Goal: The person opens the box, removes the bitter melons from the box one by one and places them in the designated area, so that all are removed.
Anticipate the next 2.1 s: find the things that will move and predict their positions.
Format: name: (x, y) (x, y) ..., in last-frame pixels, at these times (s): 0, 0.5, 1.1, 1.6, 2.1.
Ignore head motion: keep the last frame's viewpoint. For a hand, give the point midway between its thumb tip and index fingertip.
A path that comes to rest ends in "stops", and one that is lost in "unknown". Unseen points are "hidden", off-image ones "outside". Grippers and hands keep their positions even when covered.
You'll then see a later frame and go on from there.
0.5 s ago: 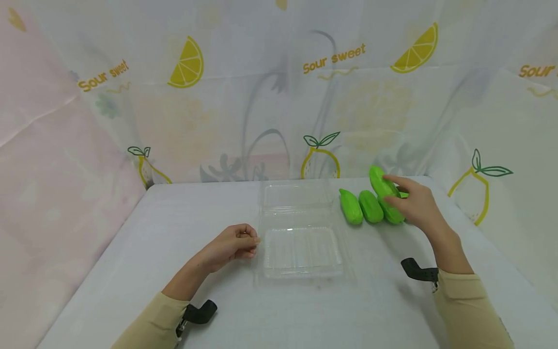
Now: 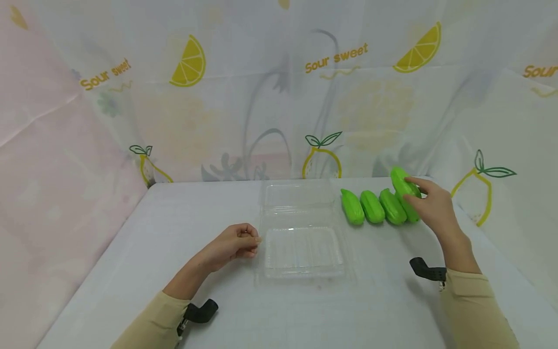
green bitter melon: (405, 186) (420, 188) (424, 197) (424, 202) (423, 204)
right hand: (402, 186) (419, 190) (424, 198) stops

